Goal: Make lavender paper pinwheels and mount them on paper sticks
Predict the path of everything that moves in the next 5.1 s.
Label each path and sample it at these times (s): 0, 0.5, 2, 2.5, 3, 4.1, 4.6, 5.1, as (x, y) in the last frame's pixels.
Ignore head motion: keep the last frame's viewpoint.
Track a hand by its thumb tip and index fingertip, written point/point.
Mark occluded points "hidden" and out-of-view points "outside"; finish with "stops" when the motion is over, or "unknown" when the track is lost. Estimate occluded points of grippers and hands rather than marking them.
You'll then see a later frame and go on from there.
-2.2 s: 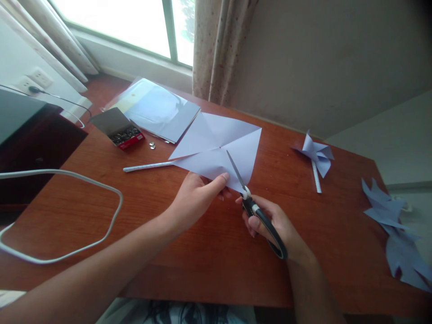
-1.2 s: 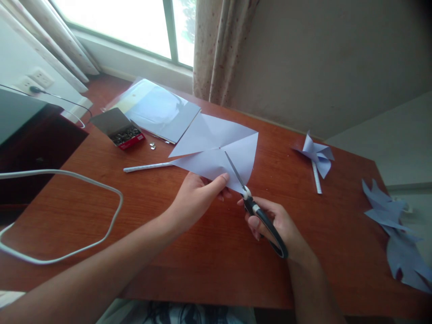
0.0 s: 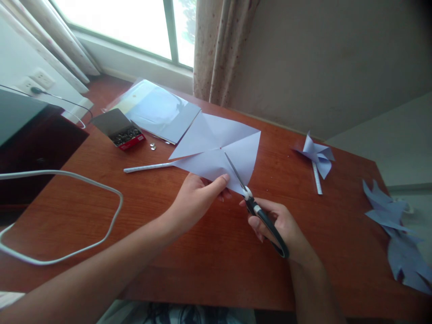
slit lavender paper square: (220, 149) (220, 149) (218, 148) (223, 149) (229, 153) (229, 160) stops
left hand: (233, 177)/(230, 189) (232, 178)/(229, 189) (225, 169)/(222, 179) (225, 168)/(221, 178) (231, 176)/(226, 186) (235, 181)/(230, 190) stops
right hand: (245, 218)/(240, 208) (245, 218)/(240, 208) (242, 219)/(239, 210) (249, 222)/(241, 210) (250, 221)/(244, 212) (248, 218)/(246, 216) (247, 219)/(244, 216) (247, 219)/(243, 214)

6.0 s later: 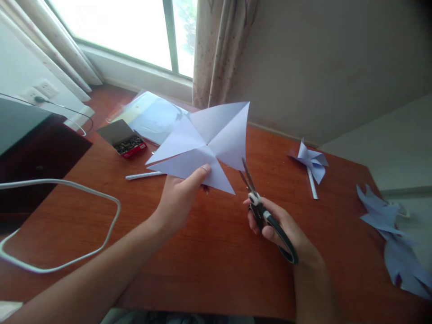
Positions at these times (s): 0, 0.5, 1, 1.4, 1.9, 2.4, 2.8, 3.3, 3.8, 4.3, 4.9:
slit lavender paper square: (206, 146) (241, 180) (247, 194) (248, 193) (263, 177) (243, 180) (214, 149) (200, 138) (204, 142) stops
black and white scissors: (259, 208) (301, 186) (300, 190) (302, 189) (318, 187) (296, 195) (279, 194) (249, 215) stops
left hand: (213, 167)/(207, 175) (230, 194)/(233, 194) (236, 198)/(238, 201) (236, 193)/(233, 197) (232, 182)/(247, 185) (252, 212)/(247, 205) (227, 178)/(221, 189) (216, 168)/(211, 183) (220, 171)/(215, 185) (222, 172)/(217, 186) (222, 173)/(218, 188)
right hand: (263, 229)/(248, 205) (310, 197)/(284, 191) (277, 204)/(277, 193) (277, 203)/(279, 192) (286, 195)/(289, 185) (268, 200)/(276, 191) (268, 206)/(262, 194) (247, 238)/(235, 216) (245, 237)/(235, 219) stops

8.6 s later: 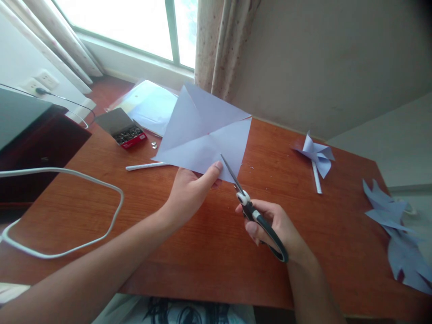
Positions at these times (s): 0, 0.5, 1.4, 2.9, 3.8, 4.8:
slit lavender paper square: (208, 135) (216, 141) (218, 147) (215, 149) (223, 152) (226, 159)
left hand: (223, 163)/(218, 178) (230, 170)/(224, 182) (233, 176)/(227, 190) (233, 176)/(227, 188) (225, 166)/(223, 159) (232, 174)/(230, 173)

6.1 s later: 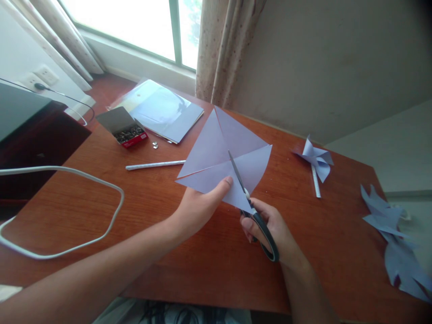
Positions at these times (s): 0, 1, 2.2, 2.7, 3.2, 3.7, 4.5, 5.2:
slit lavender paper square: (227, 160) (228, 160) (210, 149) (220, 157) (220, 157) (221, 158) (229, 158) (225, 151)
black and white scissors: (252, 205) (252, 207) (290, 178) (290, 178) (271, 177) (266, 177) (282, 181) (282, 181)
left hand: (232, 176)/(231, 170) (232, 174)/(231, 171) (220, 161)/(216, 151) (229, 169)/(223, 161) (230, 171)/(225, 162) (230, 171)/(225, 161) (232, 174)/(229, 162) (231, 172)/(225, 174)
right hand: (238, 222)/(241, 218) (244, 226)/(239, 216) (287, 193)/(294, 176) (289, 192)/(298, 176) (274, 188)/(276, 174) (268, 191)/(269, 179) (265, 170)/(256, 173) (251, 184)/(252, 184)

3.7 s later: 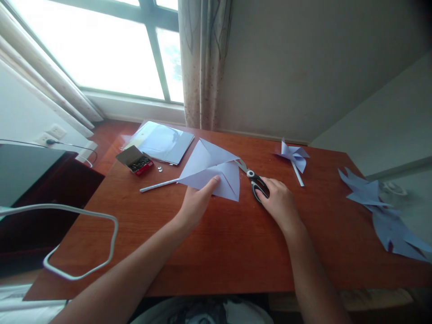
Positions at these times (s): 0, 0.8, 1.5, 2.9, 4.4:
slit lavender paper square: (212, 168) (218, 167) (214, 162) (220, 171) (224, 196)
left hand: (220, 176)/(216, 170) (222, 178)/(219, 170) (221, 176)/(218, 180) (228, 179)/(225, 180) (233, 196)/(238, 187)
right hand: (258, 189)/(258, 180) (245, 170)/(241, 175) (237, 183)/(239, 183) (243, 181)/(245, 175) (240, 187)/(241, 180)

